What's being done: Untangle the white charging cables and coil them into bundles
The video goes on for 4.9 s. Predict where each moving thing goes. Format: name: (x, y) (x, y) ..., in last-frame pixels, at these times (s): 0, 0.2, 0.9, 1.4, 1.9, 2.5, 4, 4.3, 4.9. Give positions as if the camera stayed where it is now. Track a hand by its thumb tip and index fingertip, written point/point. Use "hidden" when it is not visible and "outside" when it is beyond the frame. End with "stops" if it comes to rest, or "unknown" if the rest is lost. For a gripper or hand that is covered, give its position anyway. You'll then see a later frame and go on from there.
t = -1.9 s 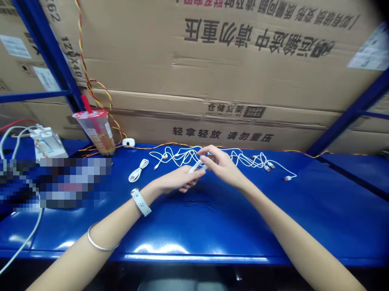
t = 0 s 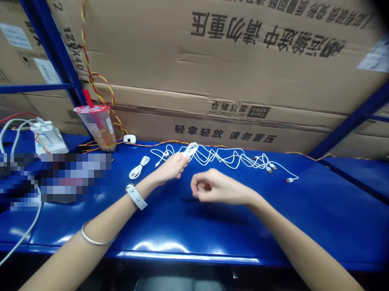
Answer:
white charging cable: (188, 153) (190, 155) (193, 159) (200, 166) (201, 167) (213, 185) (202, 155) (202, 155) (201, 163)
black twist tie: (194, 195) (197, 199) (195, 180) (199, 165) (199, 167) (208, 183) (200, 160) (201, 161) hidden
left hand: (194, 157)/(189, 163) (194, 158)/(189, 164) (198, 163)/(191, 170) (206, 167)/(199, 175) (205, 169)/(196, 179) (215, 190)/(199, 197) (202, 160)/(198, 166) (199, 160)/(197, 164) (194, 167)/(193, 168)
right hand: (201, 195)/(198, 197) (201, 196)/(200, 198) (194, 187)/(193, 188) (199, 161)/(200, 163) (198, 161)/(199, 163) (206, 174)/(210, 175) (204, 163)/(210, 171) (203, 163)/(209, 173) (201, 169)/(208, 176)

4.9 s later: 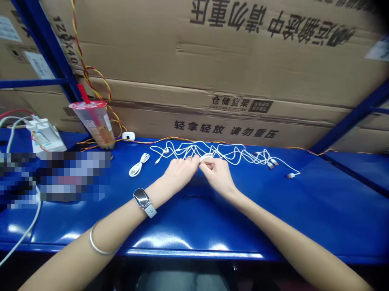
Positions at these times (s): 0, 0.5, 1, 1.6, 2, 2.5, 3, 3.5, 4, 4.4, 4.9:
white charging cable: (202, 159) (200, 161) (204, 164) (201, 166) (204, 169) (204, 170) (204, 163) (198, 162) (201, 161) (205, 165) (209, 171)
left hand: (195, 164)/(193, 164) (193, 164)/(191, 165) (202, 171)/(198, 179) (200, 170)/(198, 173) (198, 169)/(193, 168) (198, 167)/(194, 170) (194, 165)/(189, 166) (195, 166)/(191, 166) (198, 161)/(196, 160) (199, 161)/(199, 158) (199, 167)/(204, 167)
right hand: (202, 165)/(209, 172) (198, 162)/(202, 170) (199, 163)/(202, 166) (199, 162)/(204, 163) (203, 165)/(203, 163) (201, 167)/(197, 164) (199, 162)/(200, 164) (201, 161)/(197, 164) (202, 156)/(202, 159) (202, 157)/(205, 160) unknown

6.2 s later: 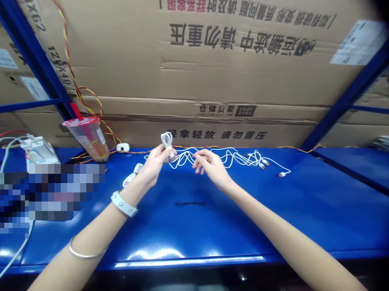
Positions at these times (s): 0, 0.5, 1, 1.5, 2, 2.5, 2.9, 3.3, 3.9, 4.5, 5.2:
white charging cable: (168, 145) (120, 137) (121, 157) (122, 175) hidden hidden hidden (119, 176) stops
white charging cable: hidden hidden hidden (208, 156) (203, 155) (188, 147) (189, 157) (186, 152) (177, 165) (166, 163) (180, 166)
left hand: (173, 146)/(172, 150) (123, 141)/(126, 144) unknown
right hand: (195, 154)/(194, 158) (196, 154)/(196, 157) (195, 162)/(193, 161) (197, 165)/(193, 160) (201, 160)/(198, 154) (214, 149)/(213, 152) (204, 155)/(203, 157) (200, 152)/(201, 151) (184, 172)/(181, 172) (193, 171)/(194, 172) (191, 161)/(193, 161)

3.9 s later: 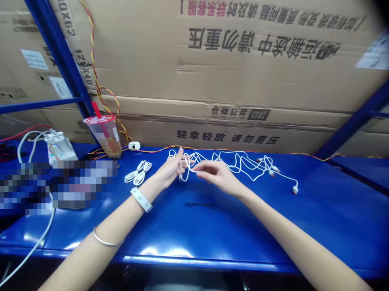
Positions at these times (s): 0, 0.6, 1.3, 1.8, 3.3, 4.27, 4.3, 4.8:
white charging cable: (189, 166) (179, 163) (192, 166) (184, 163) (188, 166) (172, 159) (172, 159) (193, 172)
left hand: (185, 148)/(192, 157) (162, 137)/(166, 145) (200, 160)/(196, 172) (190, 150)/(185, 156) (191, 149)/(189, 162) (169, 135)/(175, 142) (170, 135)/(176, 142) (210, 172)/(208, 173)
right hand: (197, 173)/(193, 173) (204, 172)/(205, 174) (203, 162)/(204, 163) (202, 165)/(203, 168) (202, 161)/(199, 158) (206, 166)/(206, 169) (207, 166)/(207, 168) (202, 166)/(202, 165)

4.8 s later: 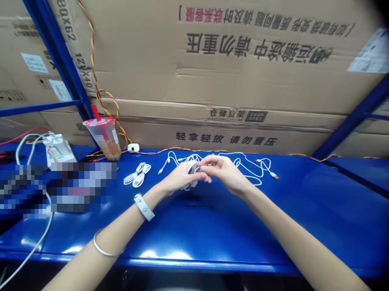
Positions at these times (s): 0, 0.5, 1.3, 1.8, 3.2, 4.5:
white charging cable: (191, 174) (190, 181) (197, 180) (199, 177) (200, 173) (182, 154)
left hand: (209, 174)/(207, 174) (209, 188)/(201, 184) (208, 189)/(204, 191) (211, 186)/(201, 188) (207, 178)/(207, 182) (187, 158)/(184, 163)
right hand: (201, 168)/(201, 167) (198, 172)/(195, 166) (198, 171)/(203, 179) (197, 170)/(200, 175) (199, 168)/(201, 175) (218, 211)/(224, 213)

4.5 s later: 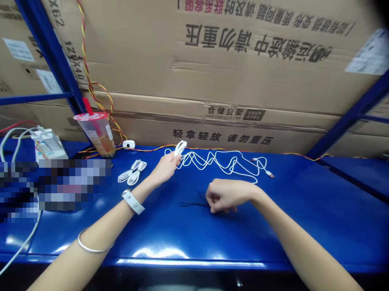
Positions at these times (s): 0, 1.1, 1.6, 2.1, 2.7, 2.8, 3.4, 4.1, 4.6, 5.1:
white charging cable: (179, 152) (197, 170) (202, 173) (215, 189) (197, 158) (197, 158) (198, 163) (200, 167) (194, 162) (199, 176)
black twist tie: (203, 199) (200, 173) (200, 172) (209, 187) (198, 162) (197, 163) (197, 166) (198, 171) (197, 166) (199, 174)
left hand: (184, 156)/(181, 161) (202, 170)/(196, 182) (205, 174)/(199, 186) (215, 193)/(205, 204) (197, 159)/(195, 170) (198, 160)/(195, 171) (199, 165)/(195, 167) (194, 174)/(193, 171) (193, 167)/(190, 165) (199, 180)/(196, 179)
right hand: (214, 210)/(220, 212) (203, 175)/(202, 180) (204, 163)/(205, 161) (202, 174)/(205, 174) (203, 165)/(200, 169) (203, 167)/(198, 170) (202, 174)/(197, 179) (201, 176)/(202, 183) (198, 168)/(202, 168) (199, 169)/(202, 172)

